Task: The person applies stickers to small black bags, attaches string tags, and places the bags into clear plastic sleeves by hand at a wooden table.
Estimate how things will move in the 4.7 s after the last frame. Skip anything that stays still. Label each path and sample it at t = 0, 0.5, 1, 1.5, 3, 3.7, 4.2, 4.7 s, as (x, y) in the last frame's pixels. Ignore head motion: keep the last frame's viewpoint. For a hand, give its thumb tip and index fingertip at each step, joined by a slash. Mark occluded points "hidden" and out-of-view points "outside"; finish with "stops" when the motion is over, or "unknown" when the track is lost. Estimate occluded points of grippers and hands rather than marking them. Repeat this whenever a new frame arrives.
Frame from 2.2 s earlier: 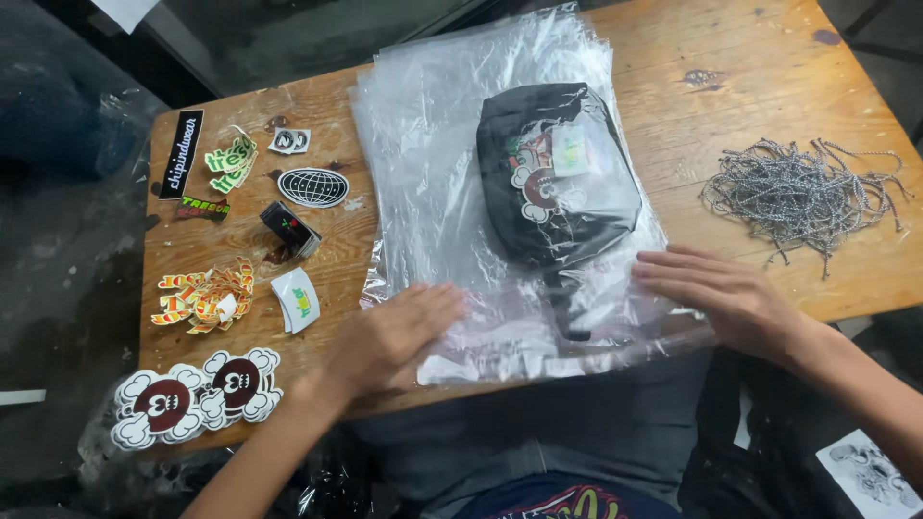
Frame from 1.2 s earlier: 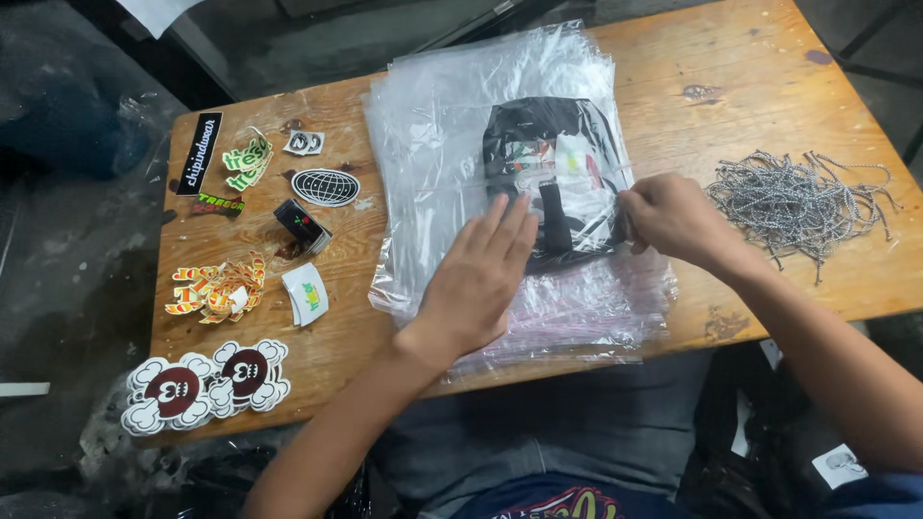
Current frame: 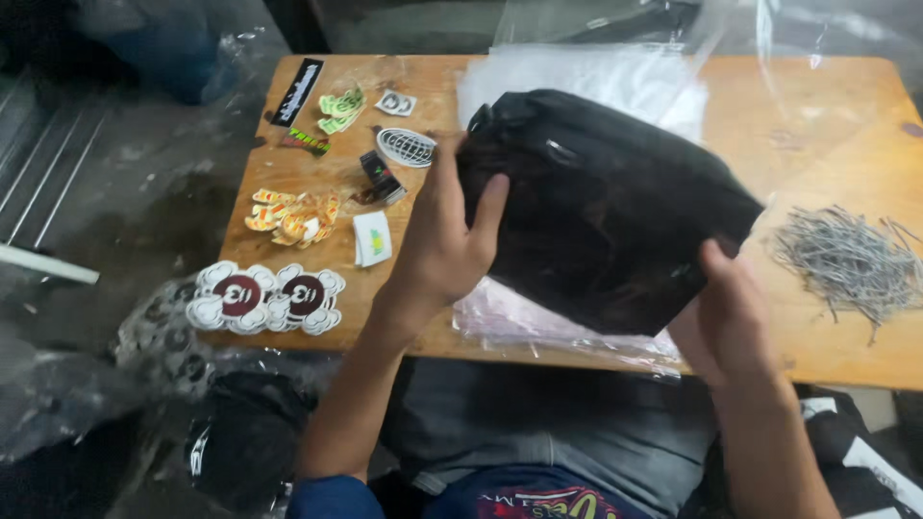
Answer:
black pouch in clear plastic sleeve: (603, 209) (166, 482) (224, 464) (232, 443) hidden hidden hidden hidden
black pouch with white printed patch: hidden hidden hidden hidden outside outside outside (882, 415)
left hand: (498, 177)/(484, 138) (62, 490)/(4, 467) (185, 427)/(169, 417) (213, 410)/(190, 403) (489, 358)/(500, 333) (617, 272)/(636, 254) (634, 238)/(652, 233) (644, 246)/(664, 223)
right hand: (705, 244)/(668, 203) (313, 463)/(304, 449) (270, 490)/(313, 462) (259, 500)/(240, 444) (645, 411)/(645, 405) outside outside outside

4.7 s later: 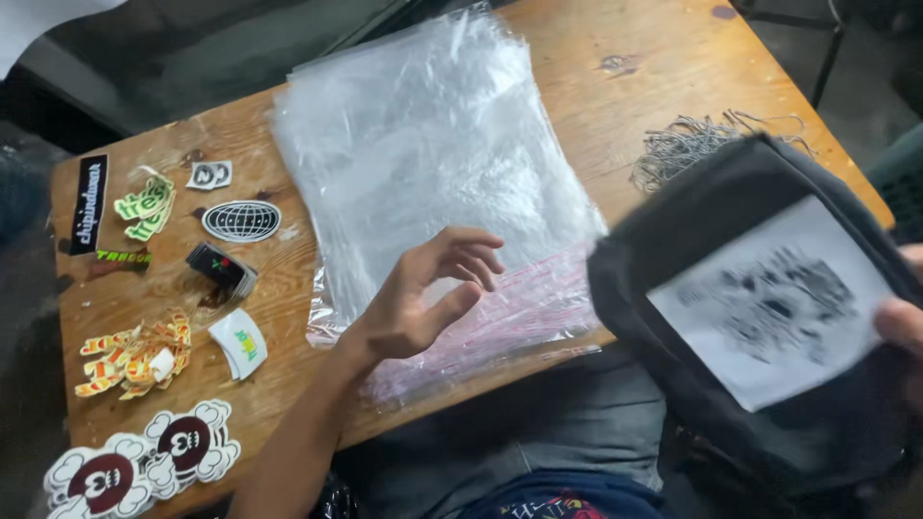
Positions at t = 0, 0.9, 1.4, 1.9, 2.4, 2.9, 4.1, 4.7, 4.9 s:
black pouch with white printed patch: (772, 310) (453, 215) stops
skull and crossbones tag: (186, 441) (186, 441) (186, 441) (186, 441) (186, 441) (191, 430) (420, 211) (437, 232) (431, 228)
thin gray tag string: hidden hidden hidden hidden hidden hidden (437, 187) (440, 213) (438, 207)
left hand: (479, 287)/(499, 241) (412, 221)/(403, 203) (404, 215)/(403, 200) (468, 489)/(476, 452) outside/(465, 493) (470, 510)/(483, 469) (414, 215)/(419, 214) (429, 236)/(433, 212) (419, 232)/(430, 204)
right hand: (874, 314)/(867, 272) (672, 121)/(670, 122) (672, 97)/(680, 101) (347, 243)/(323, 250) (189, 502)/(194, 422) (196, 469)/(204, 397) (458, 193)/(448, 164) (447, 223)/(447, 214) (445, 219)/(428, 196)

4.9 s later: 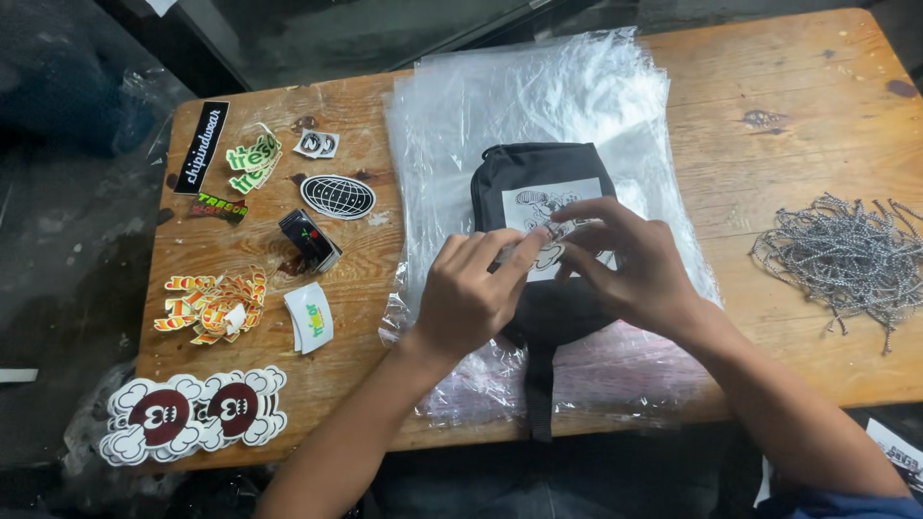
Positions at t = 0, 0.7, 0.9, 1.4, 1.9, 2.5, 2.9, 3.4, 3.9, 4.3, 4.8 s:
black pouch with white printed patch: (548, 242) (548, 242) (548, 242) (547, 227) (535, 178) stops
skull and crossbones tag: (539, 252) (541, 262) (547, 260) (570, 240) (589, 229) (588, 238) (590, 239) (582, 243) (565, 302) stops
thin gray tag string: (555, 234) (588, 252) (592, 235) (613, 211) (586, 240) (552, 276) (544, 275) (541, 261) (548, 269) (540, 265) (540, 249)
left hand: (525, 253)/(547, 229) (520, 258)/(548, 242) (522, 264)/(549, 243) (500, 243)/(479, 200) (501, 306)/(544, 291) (511, 289)/(537, 293) (523, 264)/(537, 263) (516, 269)/(522, 260) (520, 267)/(533, 251) (529, 256)/(533, 246) (532, 258)/(535, 250)
right hand: (560, 248)/(549, 220) (616, 197)/(604, 196) (633, 192)/(624, 184) (646, 189)/(637, 182) (588, 253)/(577, 245) (567, 279)/(557, 266) (562, 286)/(553, 261) (564, 268)/(561, 249) (572, 264)/(556, 253) (551, 251)/(551, 221) (550, 244)/(543, 230)

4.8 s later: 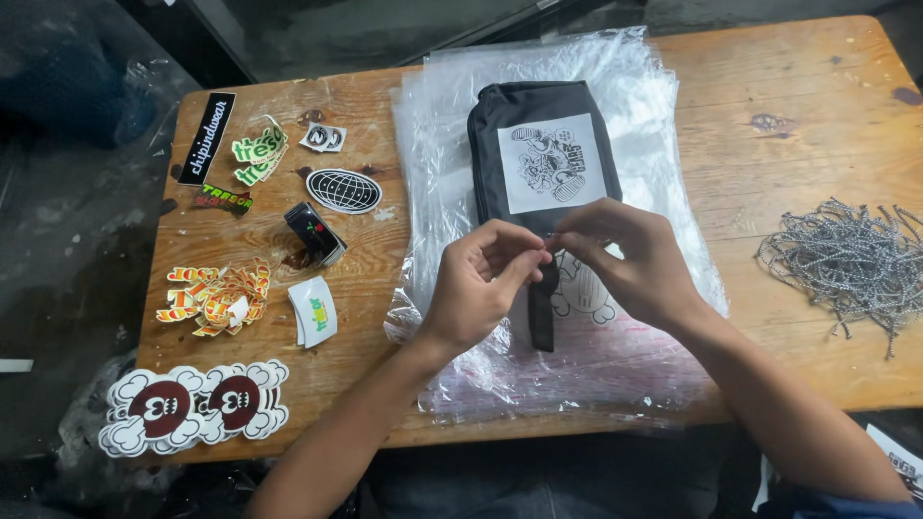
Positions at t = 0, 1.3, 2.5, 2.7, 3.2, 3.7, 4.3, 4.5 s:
thin gray tag string: (549, 245) (548, 271) (550, 262) (554, 257) (545, 259) (542, 268) (541, 264) (542, 260)
left hand: (542, 255)/(545, 246) (543, 272)/(541, 260) (543, 262)/(552, 266) (547, 264)/(553, 267) (542, 263)/(549, 266) stops
right hand: (559, 241)/(553, 226) (552, 275)/(552, 271) (553, 263)/(551, 270) (560, 257)/(555, 267) (551, 267)/(545, 256) (547, 273)/(546, 279) (548, 265)/(544, 260) (549, 265)/(543, 261)

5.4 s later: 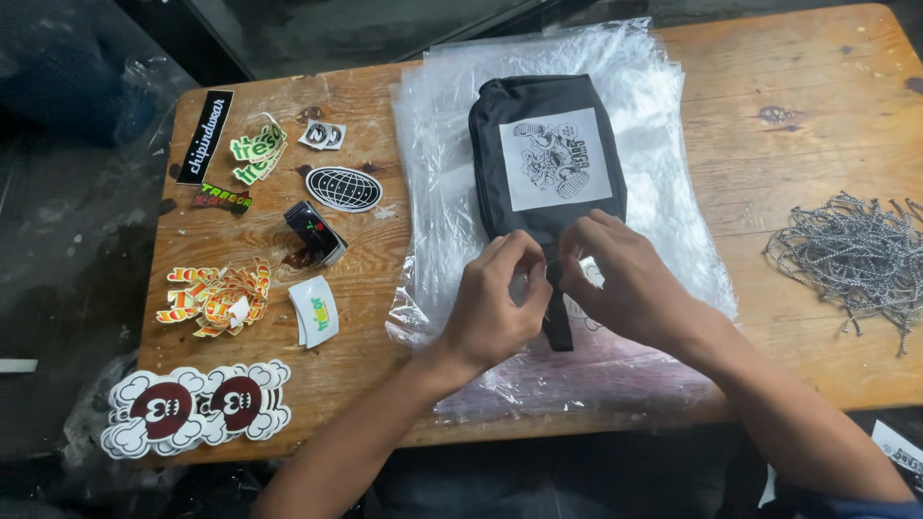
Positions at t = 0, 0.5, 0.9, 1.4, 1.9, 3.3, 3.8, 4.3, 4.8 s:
black pouch with white printed patch: (548, 164) (548, 164) (542, 168) (539, 173) (534, 171) (578, 198) (694, 311) (754, 350) (700, 367)
skull and crossbones tag: (588, 281) (571, 304) (587, 301) (572, 309) (536, 253) (573, 260) (711, 351) (794, 388) (735, 400)
thin gray tag string: (554, 280) (545, 261) (549, 284) (539, 283) hidden (599, 291) (733, 396) (823, 452) (750, 455)
left hand: (540, 261)/(544, 271) (528, 255)/(526, 263) (523, 256)/(519, 267) (517, 257)/(518, 262) (499, 229)/(491, 215) (558, 243)/(518, 218) (542, 333)/(531, 316) (538, 295)/(528, 296) (573, 275)/(562, 279)
right hand: (563, 264)/(561, 252) (578, 347)/(572, 278) (615, 305)/(599, 285) (615, 265)/(587, 265) (560, 201)/(542, 176) (627, 236)/(657, 206) (743, 361)/(732, 337) (835, 411)/(817, 384) (767, 418)/(745, 380)

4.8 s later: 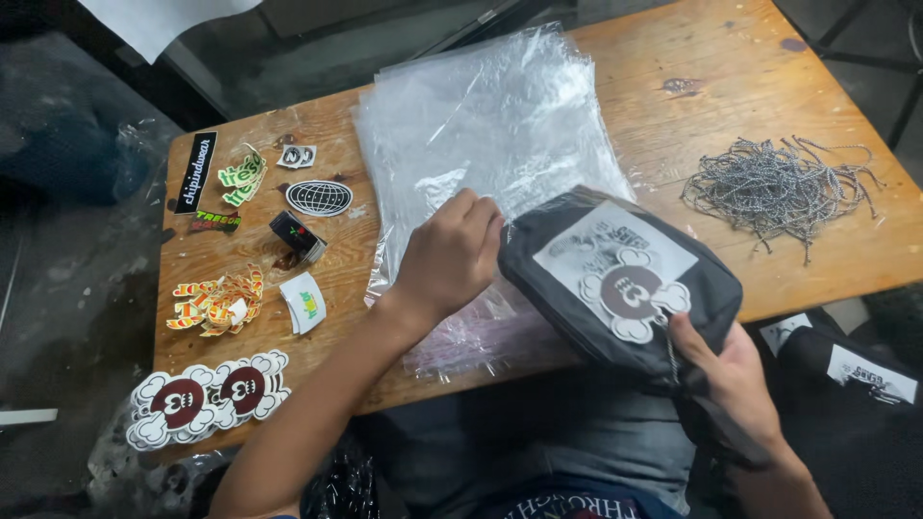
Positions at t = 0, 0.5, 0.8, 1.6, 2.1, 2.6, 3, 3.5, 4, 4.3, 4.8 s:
black pouch with white printed patch: (620, 285) (529, 172) (521, 134) (528, 124) (523, 124) (520, 147) stops
skull and crossbones tag: (632, 293) (537, 179) (524, 149) (526, 141) (520, 143) (523, 170) (517, 178) (520, 174) stops
thin gray tag string: (674, 353) hidden hidden (533, 181) (527, 180) hidden hidden hidden hidden hidden hidden
clear plastic sleeve: (487, 199) (501, 200) (495, 195) (496, 198) (499, 198) (504, 204) (500, 201) (475, 217) (475, 217) (475, 217) (483, 204)
white sticker with green and yellow logo: (304, 303) (304, 303) (304, 303) (304, 303) (304, 303) (304, 303) (304, 303) (304, 303) (297, 298) (296, 302) (553, 209)
left hand: (499, 222)/(492, 227) (504, 230)/(513, 231) (476, 230)/(476, 231) (433, 298)/(432, 276) (426, 299)/(429, 287) (442, 332)/(418, 290) (507, 218)/(490, 167) (461, 272)/(452, 241) (426, 406)/(436, 386) (415, 403)/(432, 380) (501, 321)/(488, 273)
right hand: (678, 316)/(665, 295) (545, 216)/(547, 200) (533, 187)/(531, 188) (540, 163)/(552, 174) (552, 197)/(566, 183) (585, 319)/(582, 302) (527, 203)/(521, 140) (451, 221)/(447, 181) (309, 322)/(317, 326) (305, 328)/(313, 325) (548, 221)/(542, 217)

